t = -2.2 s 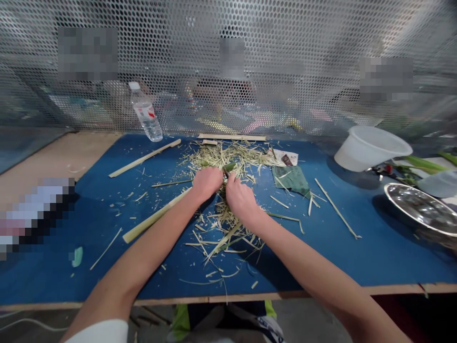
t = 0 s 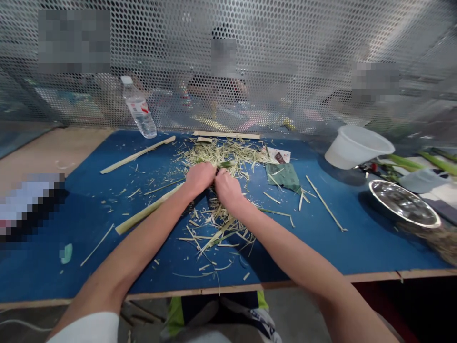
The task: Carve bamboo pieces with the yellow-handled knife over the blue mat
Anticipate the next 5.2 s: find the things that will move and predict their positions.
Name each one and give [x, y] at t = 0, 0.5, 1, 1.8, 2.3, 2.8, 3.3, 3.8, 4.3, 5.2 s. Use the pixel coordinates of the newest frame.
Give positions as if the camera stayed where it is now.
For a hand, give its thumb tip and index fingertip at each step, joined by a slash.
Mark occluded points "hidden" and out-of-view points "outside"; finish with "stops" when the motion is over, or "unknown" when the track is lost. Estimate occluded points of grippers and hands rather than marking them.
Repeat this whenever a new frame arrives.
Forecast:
wide split bamboo piece: [175, 192] [170, 185] [195, 175] [190, 179] [191, 180] [189, 175] [195, 181] [191, 185] stops
yellow-handled knife: [218, 173] [239, 165] [250, 173] [247, 176] [250, 174] [266, 156] [251, 175] stops
left hand: [214, 170]/[210, 174] [222, 162]/[214, 169] [233, 166]/[225, 175] [245, 179]/[226, 173] [243, 176]/[227, 177] [243, 163]/[222, 168] [238, 175]/[234, 173] [245, 181]/[230, 180] [247, 179]/[230, 178] [249, 183]/[229, 179]
right hand: [223, 177]/[221, 174] [238, 167]/[236, 166] [247, 174]/[244, 170] [242, 180]/[240, 175] [244, 177]/[244, 174] [259, 159]/[259, 166] [243, 177]/[247, 178] [244, 180]/[248, 181] [242, 179]/[247, 182] [244, 179]/[251, 184]

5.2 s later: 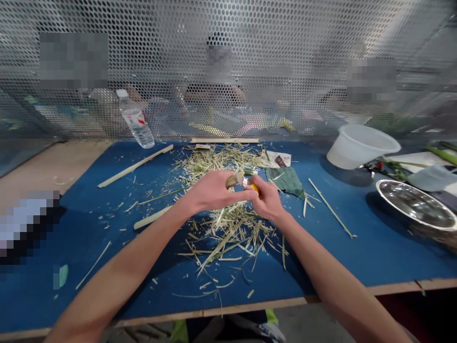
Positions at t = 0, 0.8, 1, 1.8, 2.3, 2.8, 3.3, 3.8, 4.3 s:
yellow-handled knife: [250, 185] [249, 185] [248, 182] [251, 184] [252, 186] [252, 187] [253, 184] [270, 166] [255, 186]
left hand: [248, 194]/[227, 190] [248, 194]/[229, 194] [247, 190]/[229, 190] [236, 187]/[227, 185] [250, 192]/[227, 188] [250, 193]/[228, 189] [249, 189]/[227, 188] [255, 181]/[231, 186] [247, 192]/[232, 192]
right hand: [244, 189]/[251, 193] [242, 188]/[249, 192] [244, 185]/[247, 189] [242, 187]/[249, 191] [245, 188]/[253, 194] [244, 191]/[250, 195] [245, 187]/[253, 194] [264, 168]/[266, 182] [247, 189]/[255, 195]

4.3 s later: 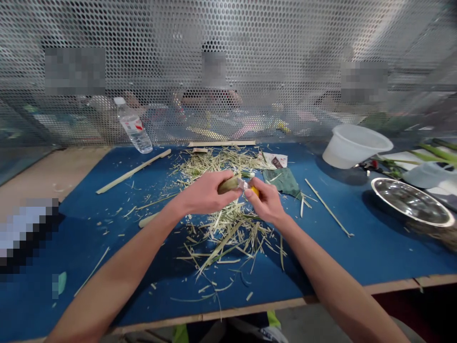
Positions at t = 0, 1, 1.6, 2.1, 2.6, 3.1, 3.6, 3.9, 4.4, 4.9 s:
wide split bamboo piece: [191, 201] [194, 192] [194, 194] [197, 192] [196, 189] [199, 190] [198, 193] [194, 191] [198, 195] [198, 196]
yellow-handled knife: [251, 189] [252, 189] [250, 187] [258, 174] [256, 186] [251, 187] [251, 184] [263, 165] [253, 185] [249, 187]
left hand: [243, 194]/[228, 195] [240, 187]/[228, 187] [242, 192]/[221, 193] [250, 190]/[222, 193] [238, 182]/[240, 175] [244, 191]/[231, 187] [248, 183]/[227, 186] [244, 174]/[220, 182] [239, 184]/[230, 187] [245, 188]/[228, 190]
right hand: [243, 192]/[252, 197] [245, 190]/[253, 198] [242, 188]/[252, 197] [254, 170]/[258, 185] [259, 175]/[256, 189] [243, 189]/[248, 193] [241, 185]/[248, 193] [255, 171]/[259, 184] [244, 188]/[249, 195] [241, 189]/[248, 193]

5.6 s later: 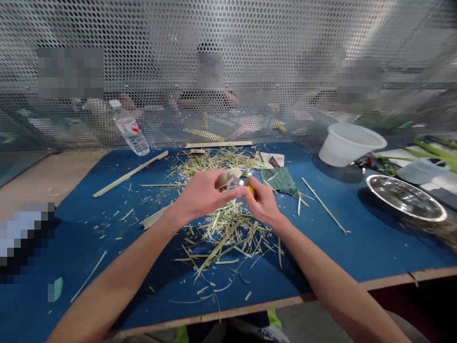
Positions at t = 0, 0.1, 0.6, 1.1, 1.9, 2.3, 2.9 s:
yellow-handled knife: [247, 187] [247, 187] [256, 170] [250, 188] [259, 185] [251, 189] [251, 190]
left hand: [241, 191]/[220, 191] [242, 191]/[220, 192] [241, 179]/[215, 189] [245, 194]/[219, 195] [246, 187]/[217, 192] [243, 195]/[216, 195] [232, 186]/[219, 195]
right hand: [239, 190]/[247, 195] [239, 190]/[248, 195] [253, 174]/[255, 187] [241, 191]/[251, 199] [258, 177]/[258, 191] [241, 191]/[250, 198] [245, 195]/[249, 201]

